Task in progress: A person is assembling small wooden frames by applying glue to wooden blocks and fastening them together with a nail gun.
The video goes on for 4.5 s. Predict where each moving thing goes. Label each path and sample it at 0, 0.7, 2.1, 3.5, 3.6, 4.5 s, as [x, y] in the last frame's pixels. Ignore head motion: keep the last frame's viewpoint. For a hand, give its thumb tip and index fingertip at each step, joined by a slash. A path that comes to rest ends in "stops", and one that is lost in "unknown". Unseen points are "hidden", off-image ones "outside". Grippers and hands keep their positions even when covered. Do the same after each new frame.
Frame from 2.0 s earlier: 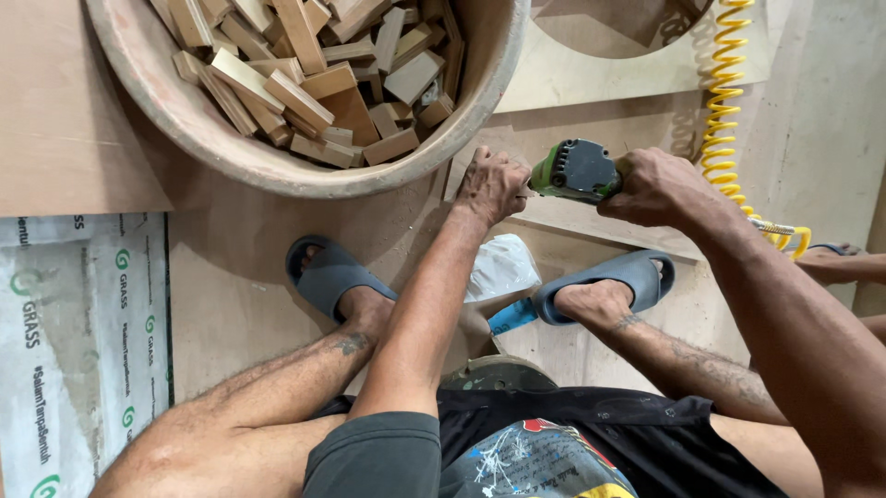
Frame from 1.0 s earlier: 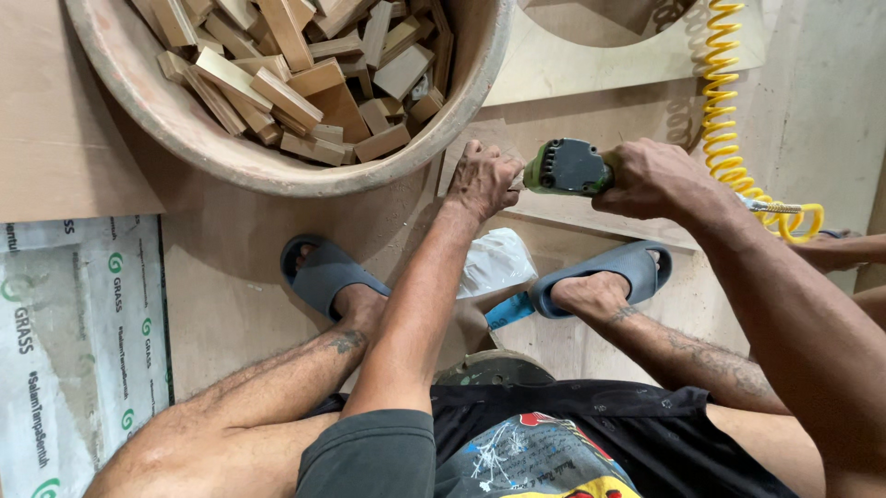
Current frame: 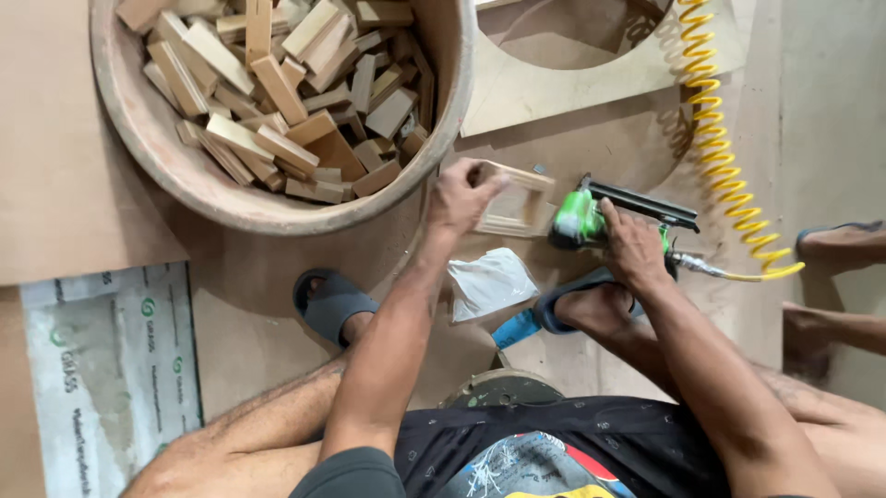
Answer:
green pneumatic nail gun: [612, 225] [632, 231] [632, 231] [632, 231] [632, 231] [617, 237]
small wooden frame: [512, 199] [552, 203] [543, 232] [507, 210] [505, 209] [494, 211]
yellow coiled air hose: [714, 145] [777, 184] stops
left hand: [505, 177]/[490, 162] [520, 178]/[521, 163] [535, 239]/[527, 205] [501, 216]/[500, 191] stops
right hand: [610, 250]/[604, 198] [566, 230]/[575, 186] [569, 244]/[543, 217] [500, 232]/[506, 196] [499, 231]/[506, 194] [607, 268]/[609, 216]

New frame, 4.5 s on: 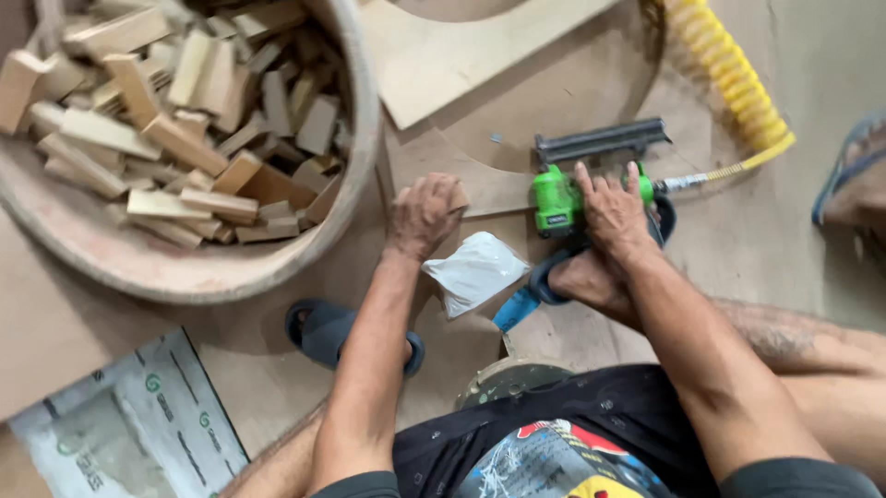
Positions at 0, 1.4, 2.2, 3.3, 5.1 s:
green pneumatic nail gun: [595, 187] [476, 175] [470, 186] [600, 173] [586, 172]
small wooden frame: [451, 199] [468, 180] [466, 183] hidden outside
yellow coiled air hose: [727, 72] [616, 44] [611, 48] [670, 24] [670, 24]
left hand: [462, 202]/[453, 176] [464, 184]/[467, 145] [456, 180]/[462, 143] [451, 197]/[465, 190] outside
right hand: [595, 218]/[584, 162] [531, 183]/[547, 164] [533, 188]/[550, 171] [586, 196]/[580, 145] unknown

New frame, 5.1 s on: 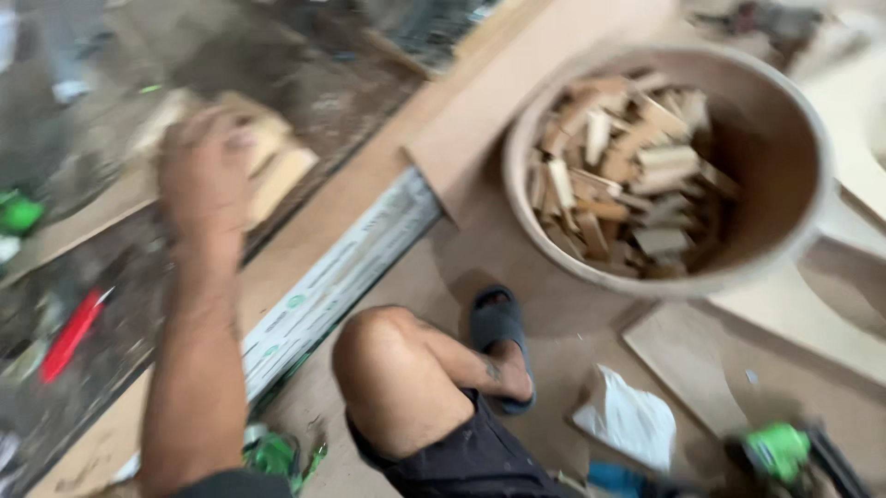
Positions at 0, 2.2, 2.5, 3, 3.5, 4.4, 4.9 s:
white plastic glue bag: [627, 419] [617, 407] [617, 417] [625, 426] [705, 431] [738, 451] [747, 444]
pale wooden block: [561, 184] [561, 184] [548, 180] [608, 216] [691, 329] [714, 369] [710, 368]

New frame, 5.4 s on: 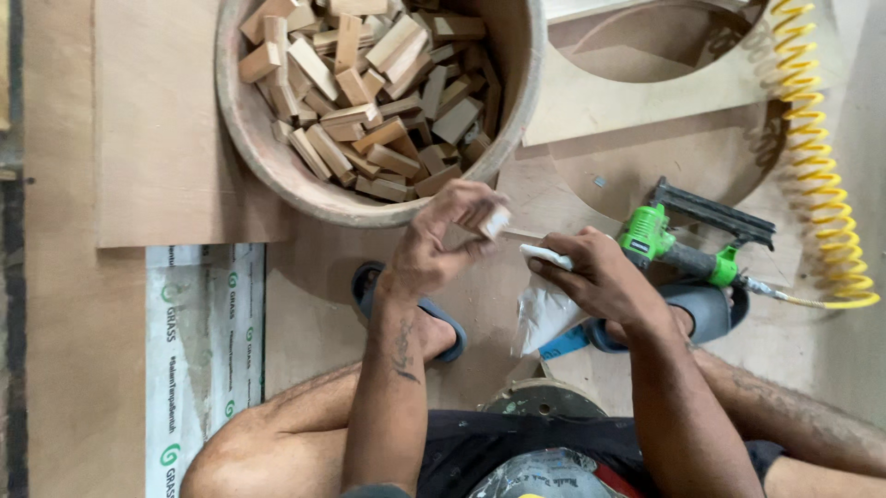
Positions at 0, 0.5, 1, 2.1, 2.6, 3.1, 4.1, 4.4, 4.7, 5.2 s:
white plastic glue bag: [545, 302] [522, 294] [545, 300] stops
pale wooden block: [485, 219] [359, 119] [415, 144] [584, 174] [637, 202] [648, 253] [643, 251] [635, 256] [620, 263] [629, 231]
tan wooden block: [350, 118] [402, 133] [475, 155] [510, 198] [529, 240] [562, 262] [576, 251] [576, 242] [570, 244] [535, 228]
left hand: [490, 238]/[499, 204] [376, 129]/[348, 107] [466, 138]/[446, 145] [502, 202]/[497, 165] [515, 213]/[526, 194] [569, 229]/[575, 229] [582, 235]/[566, 196] [571, 234]/[562, 193] [563, 235]/[547, 199] [516, 191]/[517, 178]
right hand: [530, 268]/[531, 261] [510, 294]/[514, 250] [508, 215]/[545, 153] [558, 225]/[585, 212] [605, 228]/[638, 180] [605, 236]/[611, 239] [609, 232]/[611, 216] [596, 227]/[604, 213] [596, 234]/[600, 201] [575, 231]/[584, 215]

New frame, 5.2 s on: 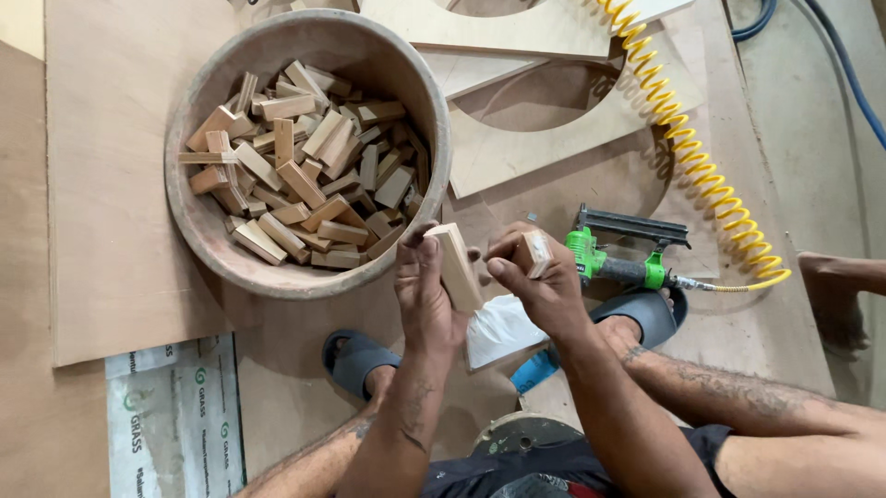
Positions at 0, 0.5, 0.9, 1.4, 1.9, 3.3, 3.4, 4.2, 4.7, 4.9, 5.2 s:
pale wooden block: [533, 255] [520, 259] [507, 248] [511, 266] [516, 274] [511, 276] [511, 277] [502, 258] stops
tan wooden block: [455, 267] [439, 259] [416, 257] [445, 269] [462, 274] [455, 284] [456, 284] [489, 259] stops
left hand: [430, 239]/[432, 228] [417, 232]/[419, 215] [401, 235]/[407, 216] [444, 260]/[447, 224] [478, 301]/[467, 258] [483, 303]/[469, 267] [485, 305]/[469, 267] [490, 266]/[488, 247] stops
right hand: [483, 263]/[489, 249] [539, 253]/[501, 238] [497, 277]/[518, 233] [501, 284]/[501, 265] [508, 292]/[510, 275] [503, 292]/[506, 276] [503, 293]/[506, 277] [500, 265]/[493, 246] stops

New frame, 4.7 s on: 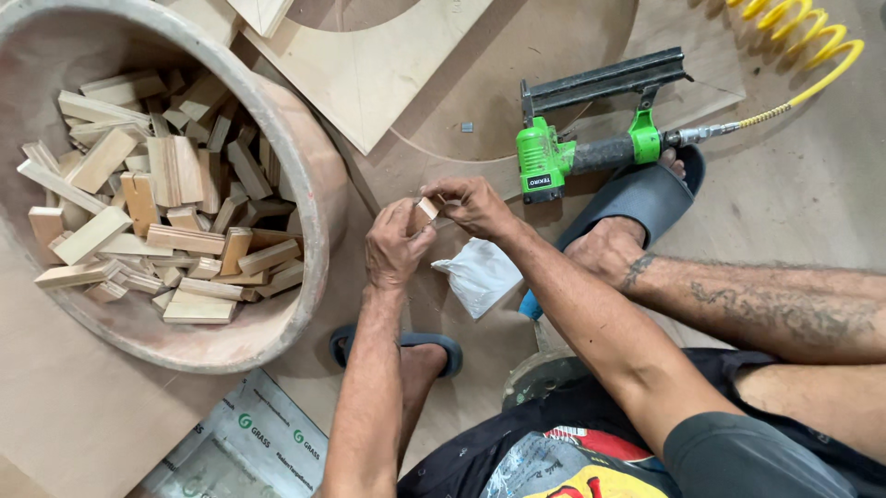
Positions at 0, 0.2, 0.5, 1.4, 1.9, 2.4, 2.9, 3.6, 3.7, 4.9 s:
right hand: [439, 210]/[422, 195] [438, 209]/[421, 194] [439, 213]/[421, 197] [440, 227]/[428, 206] [444, 228]/[427, 200] [444, 211]/[424, 193] [441, 212]/[423, 193] [440, 225]/[427, 202] [441, 229]/[430, 206] [567, 185]/[577, 110]

